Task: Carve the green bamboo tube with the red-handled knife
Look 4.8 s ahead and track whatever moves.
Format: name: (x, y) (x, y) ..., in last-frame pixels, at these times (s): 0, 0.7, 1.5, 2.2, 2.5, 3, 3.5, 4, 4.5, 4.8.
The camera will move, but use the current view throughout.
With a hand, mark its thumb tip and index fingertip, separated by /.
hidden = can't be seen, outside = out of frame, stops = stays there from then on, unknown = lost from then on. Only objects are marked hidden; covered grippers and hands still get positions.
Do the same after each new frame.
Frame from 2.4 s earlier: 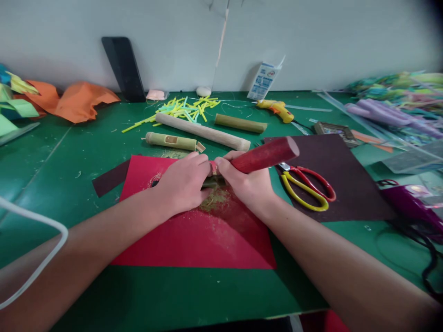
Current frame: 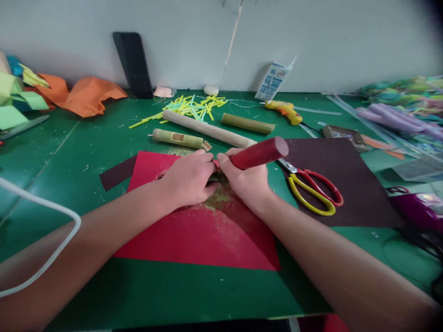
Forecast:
red-handled carving knife: (253, 156) (253, 159) (267, 156) (265, 157) (262, 159) (266, 157) (302, 148) (273, 160) (262, 159) (260, 161)
left hand: (216, 181)/(211, 175) (216, 181)/(212, 177) (243, 183)/(230, 175) (225, 160)/(226, 166) (247, 187)/(224, 175) (234, 159)/(226, 178) (222, 151)/(214, 173) (216, 182)/(207, 179) (215, 183)/(210, 176) (215, 184)/(212, 174)
right hand: (219, 155)/(226, 169) (218, 155)/(224, 169) (264, 128)/(271, 154) (265, 129)/(272, 155) (260, 132)/(265, 156) (265, 126)/(267, 155) (260, 136)/(259, 154) (231, 153)/(233, 166) (226, 159)/(228, 168) (223, 160)/(226, 171)

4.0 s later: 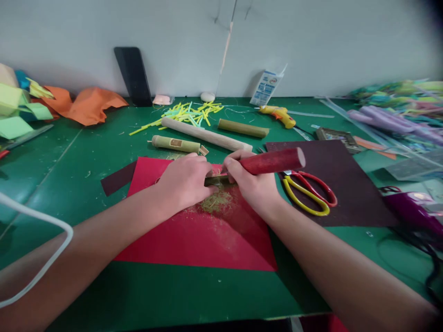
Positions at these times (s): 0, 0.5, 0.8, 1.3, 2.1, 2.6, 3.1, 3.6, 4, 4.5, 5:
red-handled carving knife: (264, 163) (254, 162) (253, 165) (247, 161) (250, 156) (246, 153) (248, 156) (245, 157) (253, 155) (245, 156) (248, 159)
right hand: (225, 157)/(228, 170) (221, 163)/(223, 172) (219, 164)/(222, 175) (217, 162)/(222, 173) (219, 158)/(223, 169) (219, 167)/(223, 177) (217, 158)/(222, 169) (216, 160)/(220, 170) (220, 164)/(228, 174) (217, 160)/(220, 170) (217, 162)/(220, 172)

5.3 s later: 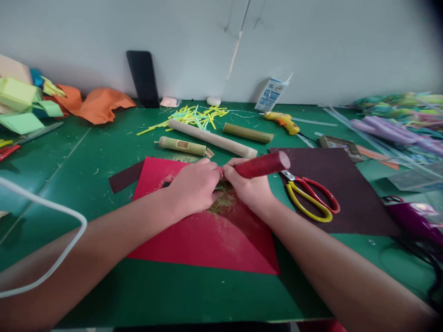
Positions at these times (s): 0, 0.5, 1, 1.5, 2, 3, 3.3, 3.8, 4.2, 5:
red-handled carving knife: (255, 167) (257, 164) (252, 164) (255, 166) (254, 166) (278, 166) (254, 183) (198, 141) (195, 147) (189, 162)
left hand: (219, 191)/(215, 182) (218, 186)/(214, 180) (217, 185)/(213, 181) (218, 183)/(213, 178) (217, 184)/(212, 177) (213, 183)/(211, 178) (248, 196)/(252, 163) (208, 146)/(205, 148) (210, 150)/(207, 143) (219, 163)/(216, 174)
right hand: (223, 168)/(226, 178) (225, 164)/(230, 176) (225, 172)/(231, 183) (224, 164)/(229, 176) (223, 163)/(227, 174) (241, 152)/(238, 165) (226, 174)/(230, 166) (229, 179)/(234, 169) (230, 191)/(226, 181) (224, 195)/(221, 185)

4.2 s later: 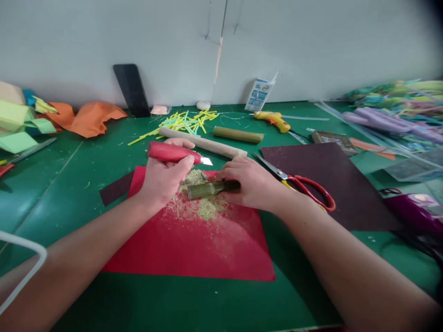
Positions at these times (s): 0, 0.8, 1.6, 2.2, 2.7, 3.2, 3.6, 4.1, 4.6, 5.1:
red-handled carving knife: (179, 154) (174, 170) (181, 169) (171, 166) (169, 178) (171, 188) (168, 180) (166, 174) (180, 176) (181, 172)
green bamboo tube: (213, 189) (210, 193) (216, 195) (208, 194) (207, 195) (209, 192) (207, 195) (207, 193) (205, 197) (206, 198)
left hand: (194, 156)/(191, 149) (204, 169)/(202, 179) (209, 170)/(203, 179) (199, 165)/(197, 178) (200, 175)/(198, 189) (202, 182)/(198, 194) (199, 180)/(190, 195) (197, 175)/(192, 190) (204, 181)/(199, 191) (205, 181)/(199, 189)
right hand: (221, 195)/(217, 185) (215, 199)/(212, 190) (224, 202)/(232, 193) (211, 200)/(217, 196) (207, 202)/(217, 203) (210, 200)/(212, 194) (205, 202)/(209, 201) (205, 202)/(217, 203) (202, 203)/(209, 200) (200, 202)/(209, 199)

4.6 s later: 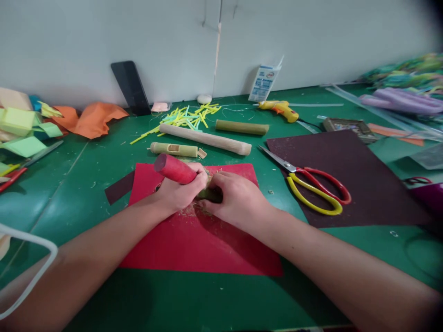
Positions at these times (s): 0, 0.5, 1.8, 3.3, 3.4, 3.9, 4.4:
red-handled carving knife: (181, 172) (181, 169) (179, 170) (184, 163) (183, 162) (181, 177) (176, 170)

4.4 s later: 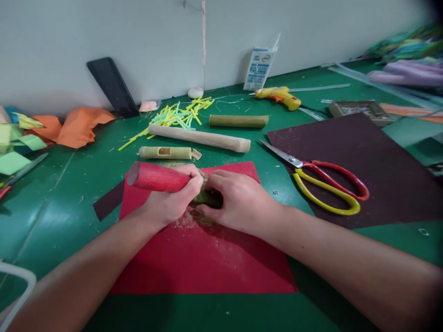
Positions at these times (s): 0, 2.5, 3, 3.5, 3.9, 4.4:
red-handled carving knife: (166, 179) hidden (158, 172) (162, 179) (165, 184) (167, 183)
green bamboo tube: (206, 197) (195, 190) (206, 195) stops

